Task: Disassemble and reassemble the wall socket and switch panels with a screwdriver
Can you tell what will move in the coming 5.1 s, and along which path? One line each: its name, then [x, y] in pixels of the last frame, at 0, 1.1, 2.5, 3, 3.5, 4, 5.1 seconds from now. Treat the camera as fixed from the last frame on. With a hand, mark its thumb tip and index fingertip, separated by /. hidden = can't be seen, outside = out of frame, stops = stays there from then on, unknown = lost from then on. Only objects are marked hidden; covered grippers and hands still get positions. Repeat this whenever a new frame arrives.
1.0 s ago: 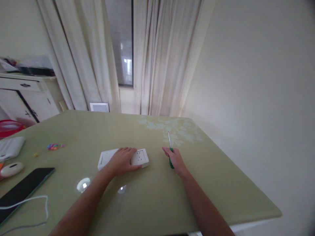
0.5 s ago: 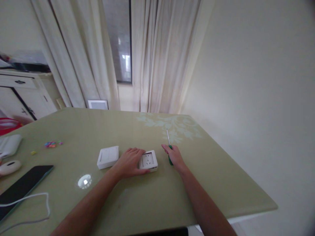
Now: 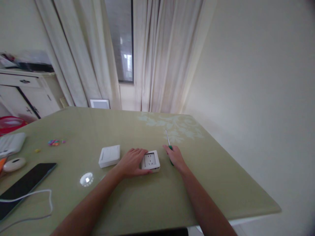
green-handled screwdriver: [170, 146] [168, 147] [166, 148] [165, 148] [165, 148] [170, 147] [164, 150]
left hand: [150, 172]/[148, 154] [153, 173]/[153, 153] [153, 173]/[154, 154] [152, 170]/[154, 153] [153, 170]/[154, 152] [153, 165]/[153, 148] [152, 169]/[153, 153]
right hand: [162, 146]/[164, 146] [161, 147]/[163, 146] [160, 148]/[162, 152] [160, 148]/[161, 155] [160, 147]/[161, 154] [162, 145]/[161, 149] [156, 154]/[158, 153]

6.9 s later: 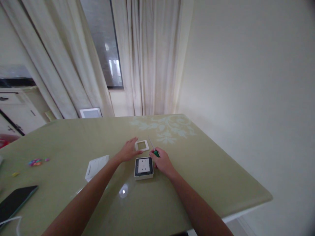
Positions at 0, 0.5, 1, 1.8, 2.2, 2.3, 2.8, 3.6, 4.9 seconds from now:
green-handled screwdriver: [156, 152] [151, 156] [151, 156] [157, 139] [145, 140] [145, 142] [142, 146] [143, 150] [140, 150]
white wall socket box: [144, 168] [144, 167] [144, 168] [140, 170] stops
white switch cover frame: [96, 167] [97, 166] [104, 149] [116, 152] stops
left hand: [140, 151]/[138, 140] [101, 175]/[106, 154] [112, 156]/[110, 142] [144, 179]/[143, 161] [142, 181]/[143, 160] stops
right hand: [150, 153]/[151, 155] [145, 160]/[147, 158] [145, 160]/[145, 159] [156, 140]/[161, 135] [143, 130]/[146, 128] [143, 134]/[143, 132] [139, 141]/[139, 138] [138, 144]/[140, 145] [135, 145]/[136, 145]

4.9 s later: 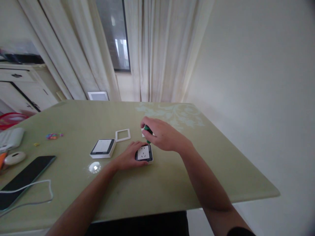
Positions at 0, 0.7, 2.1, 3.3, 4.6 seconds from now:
green-handled screwdriver: [148, 134] [150, 133] [149, 131] [141, 137] [140, 142]
left hand: [147, 162]/[148, 144] [146, 162]/[147, 144] [153, 145]/[150, 146] [145, 164]/[144, 146] [145, 167]/[146, 149]
right hand: [143, 129]/[144, 129] [147, 129]/[145, 128] [142, 128]/[142, 124] [135, 130]/[134, 125] [133, 136]/[138, 135]

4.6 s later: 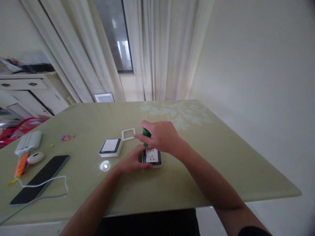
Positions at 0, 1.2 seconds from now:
right hand: [138, 136]/[143, 135] [138, 140]/[135, 134]

